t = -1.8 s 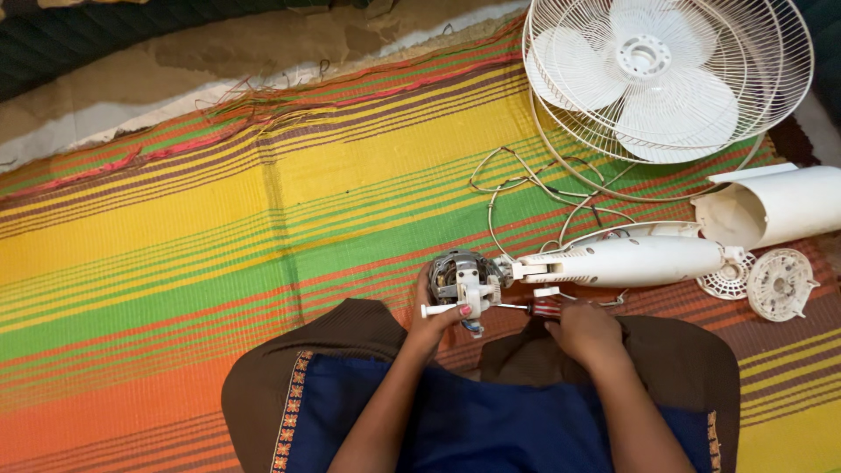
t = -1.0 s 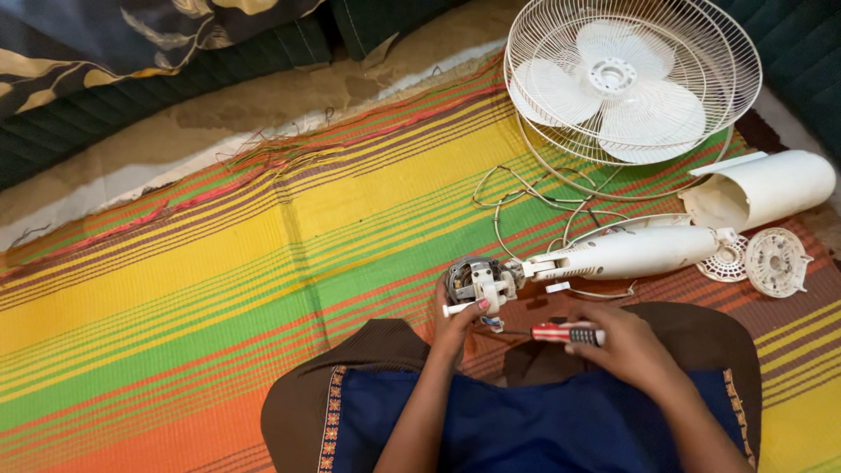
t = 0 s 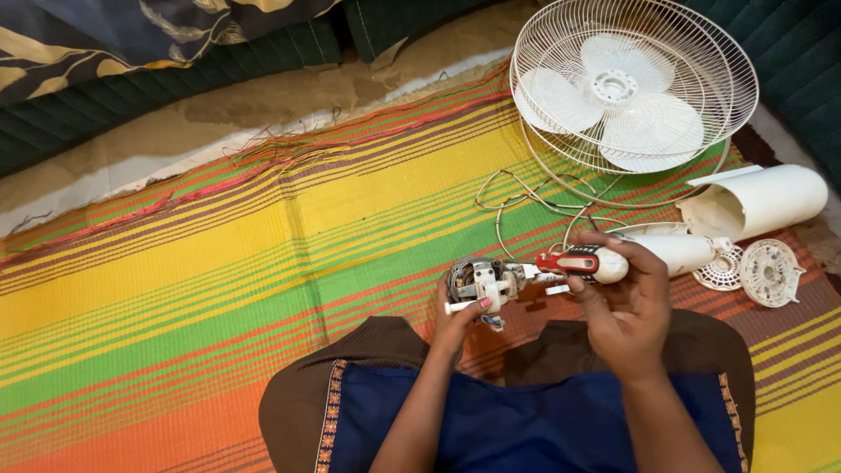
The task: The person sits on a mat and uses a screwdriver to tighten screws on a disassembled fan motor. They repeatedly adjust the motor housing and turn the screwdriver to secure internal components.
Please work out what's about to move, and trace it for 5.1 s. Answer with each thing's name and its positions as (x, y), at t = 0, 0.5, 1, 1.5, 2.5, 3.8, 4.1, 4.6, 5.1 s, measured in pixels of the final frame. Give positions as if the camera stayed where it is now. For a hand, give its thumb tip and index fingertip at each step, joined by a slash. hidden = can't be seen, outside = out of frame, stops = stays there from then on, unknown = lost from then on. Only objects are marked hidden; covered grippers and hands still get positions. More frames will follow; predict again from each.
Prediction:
red and white screwdriver: (568, 264) (556, 260) (557, 261) (567, 259) (580, 276) (575, 247) (576, 268) (578, 259) (575, 283)
right hand: (574, 281)/(608, 245) (564, 278)/(598, 240) (566, 280)/(588, 243) (561, 256)/(603, 237) (577, 305)/(624, 272) (630, 262)/(619, 221) (621, 264)/(606, 248) (641, 282)/(614, 237) (602, 326)/(598, 274)

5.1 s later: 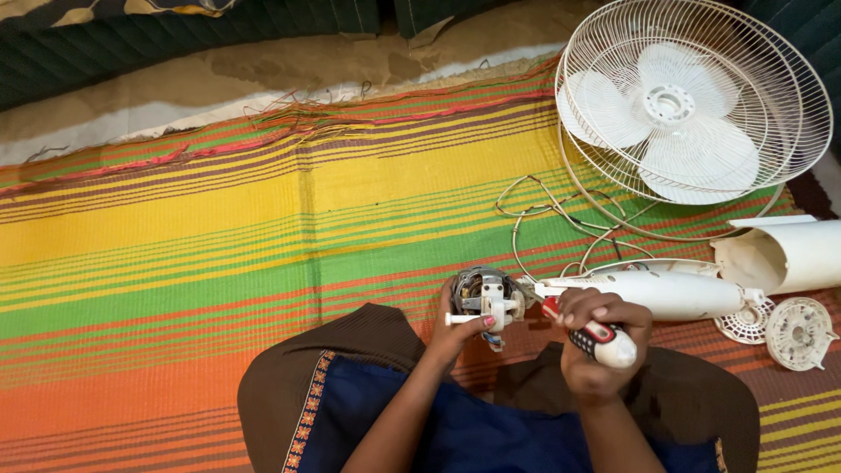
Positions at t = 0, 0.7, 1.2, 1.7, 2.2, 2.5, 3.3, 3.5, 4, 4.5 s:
red and white screwdriver: (573, 323) (586, 289) (594, 322) (585, 286) (579, 296) (575, 279) (567, 299) (580, 307) (572, 292) (574, 298)
right hand: (593, 378)/(601, 317) (658, 323)/(660, 276) (606, 345)/(639, 297) (641, 320)/(648, 259) (648, 315)/(592, 282) (578, 301)/(608, 252) (637, 313)/(584, 276) (568, 338)/(601, 290) (570, 304)/(598, 265) (580, 322)/(605, 303)

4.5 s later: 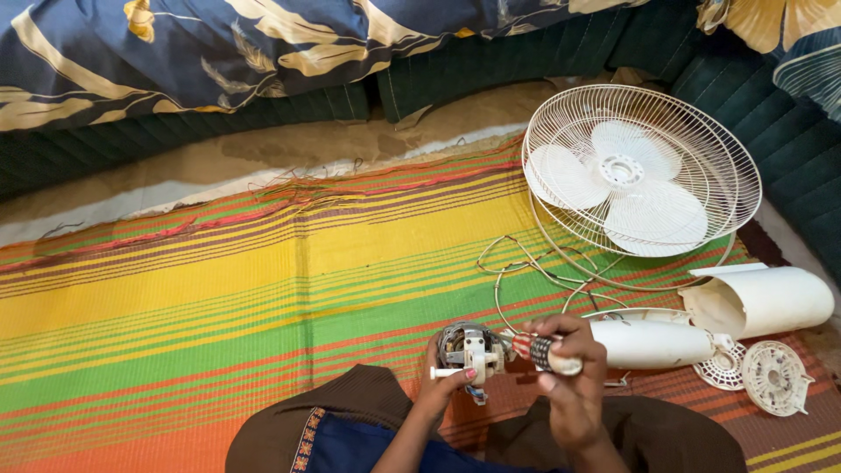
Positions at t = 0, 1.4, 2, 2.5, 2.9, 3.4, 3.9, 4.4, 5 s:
red and white screwdriver: (532, 348) (545, 359) (540, 344) (523, 341) (541, 363) (531, 339) (546, 345) (543, 341) (543, 351)
right hand: (540, 371)/(558, 351) (536, 384)/(552, 344) (538, 357)/(569, 336) (551, 356)/(554, 304) (550, 388)/(562, 333) (561, 361)/(549, 321) (607, 359)/(569, 328) (591, 362)/(578, 324) (613, 344)/(558, 336)

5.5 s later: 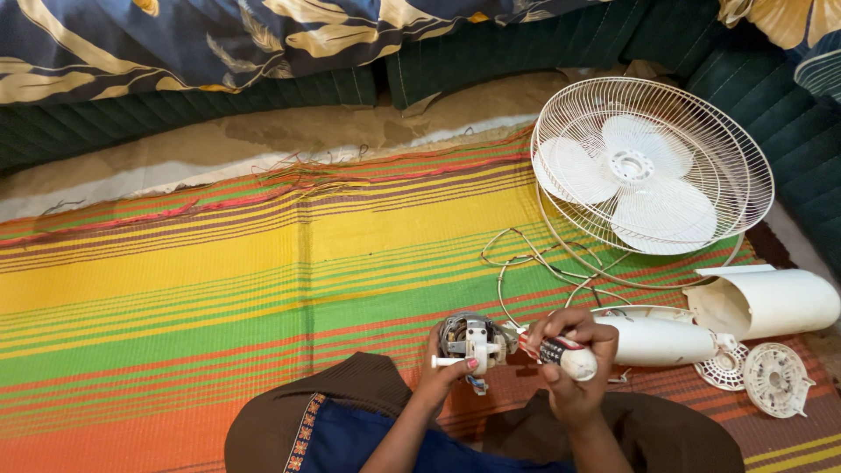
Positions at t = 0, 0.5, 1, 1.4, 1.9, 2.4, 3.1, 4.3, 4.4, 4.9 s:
red and white screwdriver: (543, 348) (546, 332) (547, 342) (540, 336) (545, 325) (553, 357) (548, 339) (557, 337) (555, 342) (509, 324)
right hand: (548, 371)/(572, 337) (595, 350)/(574, 309) (562, 362)/(574, 329) (551, 351)/(558, 317) (585, 340)/(581, 297) (606, 382)/(569, 339) (619, 351)/(581, 329) (637, 360)/(600, 316) (637, 375)/(589, 331) (523, 336)/(530, 304)

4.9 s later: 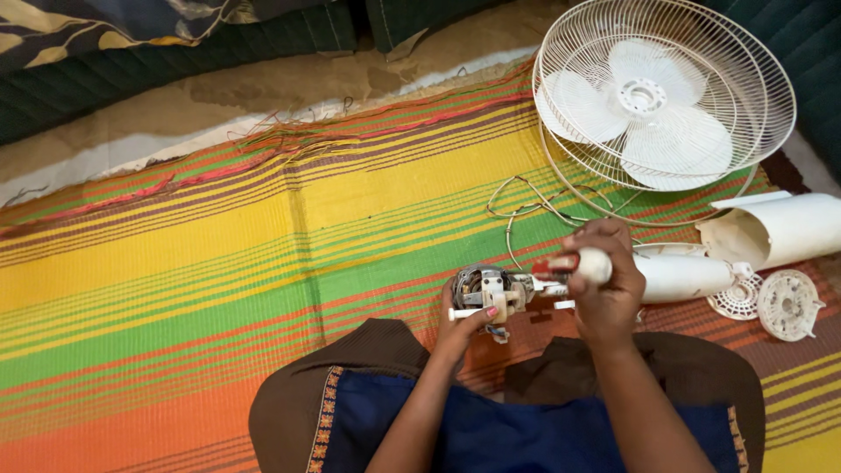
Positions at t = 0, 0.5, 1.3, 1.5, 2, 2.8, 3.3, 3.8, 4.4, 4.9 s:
red and white screwdriver: (559, 268) (554, 256) (560, 240) (554, 255) (549, 252) (552, 263) (568, 307) (591, 384) (559, 368) (524, 338)
fan motor on white stand: (486, 293) (486, 295) (485, 289) (485, 289) (484, 290) (486, 290) (489, 296) (486, 291) (479, 275) (469, 258)
left hand: (492, 310)/(463, 272) (492, 310)/(466, 276) (488, 305)/(462, 273) (488, 304)/(461, 272) (487, 301)/(463, 272) (488, 308)/(461, 275) (499, 326)/(467, 274) (496, 337)/(463, 263) (487, 321)/(457, 245) (465, 300)/(450, 231)
right hand: (577, 279)/(578, 245) (581, 254)/(579, 222) (584, 240)/(604, 206) (555, 266)/(573, 231) (536, 254)/(565, 224) (546, 255)/(576, 244) (568, 317)/(583, 295) (601, 430)/(604, 404) (579, 385)/(559, 375) (534, 358)/(524, 357)

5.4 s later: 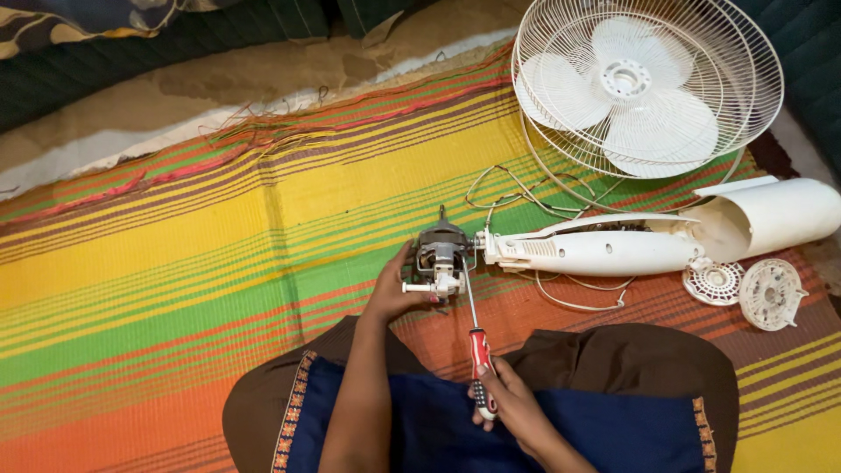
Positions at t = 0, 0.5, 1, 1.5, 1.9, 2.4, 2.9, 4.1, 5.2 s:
left hand: (437, 299)/(414, 238) (459, 334)/(440, 314) (480, 341)/(480, 338) (486, 342)/(481, 335) (478, 335)/(486, 324) (481, 334)/(477, 331) (475, 335)/(481, 331) stops

